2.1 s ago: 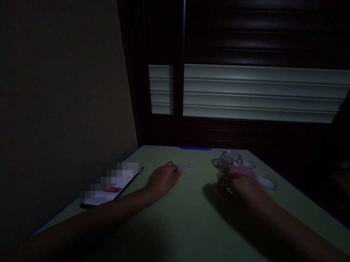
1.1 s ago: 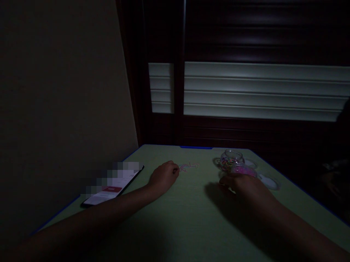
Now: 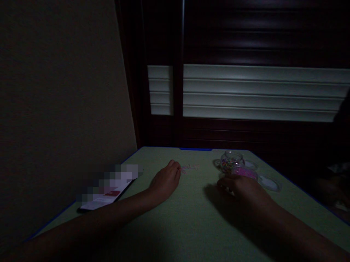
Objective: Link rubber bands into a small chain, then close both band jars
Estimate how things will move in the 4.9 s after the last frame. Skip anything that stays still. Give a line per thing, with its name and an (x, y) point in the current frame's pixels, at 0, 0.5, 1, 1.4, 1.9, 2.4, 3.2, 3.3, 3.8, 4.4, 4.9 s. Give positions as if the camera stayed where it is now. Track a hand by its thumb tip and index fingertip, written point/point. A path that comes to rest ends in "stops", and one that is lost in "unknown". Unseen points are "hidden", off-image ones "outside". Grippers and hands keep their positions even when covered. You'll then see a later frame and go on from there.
small pink rubber band: hidden (200, 175) (211, 177) (216, 182) (218, 184) hidden hidden hidden hidden hidden hidden
left hand: (180, 170)/(181, 172) (196, 175)/(198, 178) (206, 179)/(207, 181) (209, 181)/(210, 183) (211, 186)/(212, 187) (209, 188)/(210, 190) (194, 176)/(195, 179) (191, 175)/(192, 179) (182, 175)/(183, 174) (181, 179)/(185, 178) (181, 177)/(184, 177)
right hand: (224, 189)/(222, 196) (223, 182)/(217, 179) (220, 186)/(217, 186) (222, 185)/(218, 187) (228, 187)/(226, 192) (253, 169)/(253, 174) (255, 171)/(252, 176) (248, 172)/(244, 174) (236, 181)/(232, 185) (235, 182)/(229, 186) (234, 182)/(228, 185)

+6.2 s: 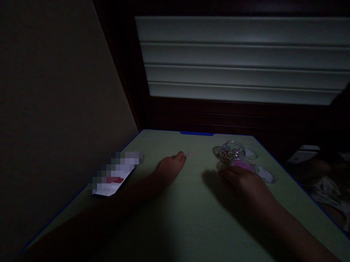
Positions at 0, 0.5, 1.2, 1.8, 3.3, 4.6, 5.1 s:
small pink rubber band: hidden (193, 161) (200, 175) (201, 175) hidden hidden hidden
left hand: (178, 163)/(183, 161) (193, 163)/(194, 166) (201, 170)/(201, 173) (200, 171)/(201, 174) (185, 161)/(185, 162) (179, 164)/(183, 162) (182, 162)/(185, 162)
right hand: (227, 179)/(221, 181) (225, 177)/(218, 176) (201, 186)/(200, 185) (204, 179)/(200, 183) (257, 167)/(253, 170) (220, 183)/(214, 181) (218, 184)/(215, 185)

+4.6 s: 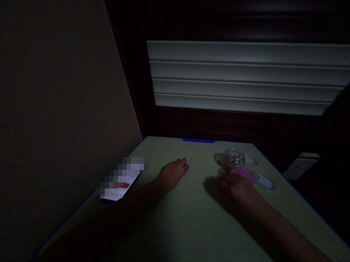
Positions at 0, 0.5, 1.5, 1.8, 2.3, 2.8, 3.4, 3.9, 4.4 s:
small pink rubber band: hidden hidden (202, 176) (202, 177) (203, 177) (203, 177) (205, 177) (216, 172) hidden
left hand: (182, 170)/(186, 168) (185, 168)/(187, 168) (201, 174)/(201, 176) (201, 174)/(202, 176) (200, 174)/(200, 176) (201, 175)/(200, 176) (202, 175)/(200, 178) (203, 177)/(202, 180) (203, 178)/(201, 180)
right hand: (222, 189)/(216, 187) (220, 190)/(217, 190) (205, 187)/(206, 186) (208, 186)/(205, 183) (213, 186)/(206, 180) (211, 189)/(203, 181) (213, 188)/(207, 183) (223, 179)/(217, 174) (252, 169)/(247, 170)

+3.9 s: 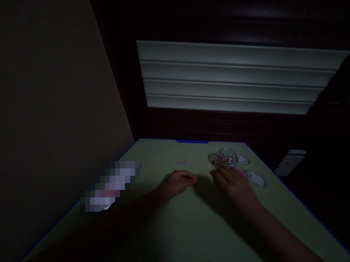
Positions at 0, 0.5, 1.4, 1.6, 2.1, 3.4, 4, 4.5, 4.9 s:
left hand: (197, 179)/(196, 182) (197, 180)/(196, 182) (196, 180)/(195, 182) (197, 180)/(195, 182) (189, 174)/(188, 176) (168, 169)/(170, 170) (165, 170)/(169, 169) (184, 172)/(186, 172) (196, 188)/(197, 189)
right hand: (216, 180)/(210, 174) (244, 168)/(240, 170) (249, 168)/(242, 167) (245, 167)/(239, 163) (219, 183)/(216, 185) (221, 185)/(215, 183) (220, 185)/(218, 188) (221, 181)/(217, 178) (218, 179)/(214, 173)

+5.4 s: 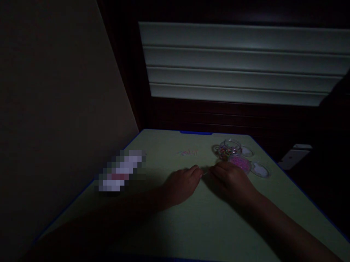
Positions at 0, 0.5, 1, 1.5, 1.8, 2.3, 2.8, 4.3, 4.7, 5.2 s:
left hand: (199, 178)/(201, 177) (200, 178)/(200, 178) (200, 178)/(200, 179) (200, 179)/(200, 180) (200, 179)/(200, 180) (199, 179)/(200, 180) (197, 176)/(198, 178) (169, 158)/(171, 158) (168, 156)/(172, 154) (196, 166)/(197, 169)
right hand: (212, 176)/(212, 178) (213, 178)/(210, 178) (228, 168)/(226, 171) (251, 160)/(248, 162) (250, 163)/(247, 163) (253, 165)/(247, 166) (224, 174)/(223, 177) (217, 179)/(216, 181) (217, 178)/(216, 182) (220, 170)/(214, 163)

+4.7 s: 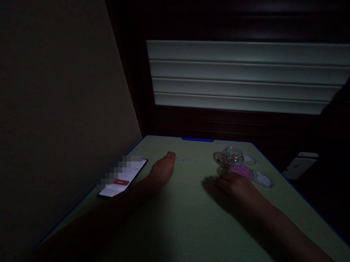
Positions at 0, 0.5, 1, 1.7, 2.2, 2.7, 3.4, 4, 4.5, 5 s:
left hand: (170, 162)/(174, 160) (197, 173)/(199, 176) (199, 182)/(201, 183) (200, 184)/(202, 185) (200, 185)/(202, 186) (201, 185)/(203, 186) (184, 165)/(184, 165) (176, 162)/(178, 164) (172, 163)/(176, 163) (180, 165)/(183, 164)
right hand: (219, 186)/(218, 191) (221, 179)/(215, 171) (215, 185)/(209, 176) (228, 176)/(227, 179) (245, 170)/(246, 175) (247, 174)/(244, 179) (222, 187)/(219, 190) (226, 186)/(221, 188) stops

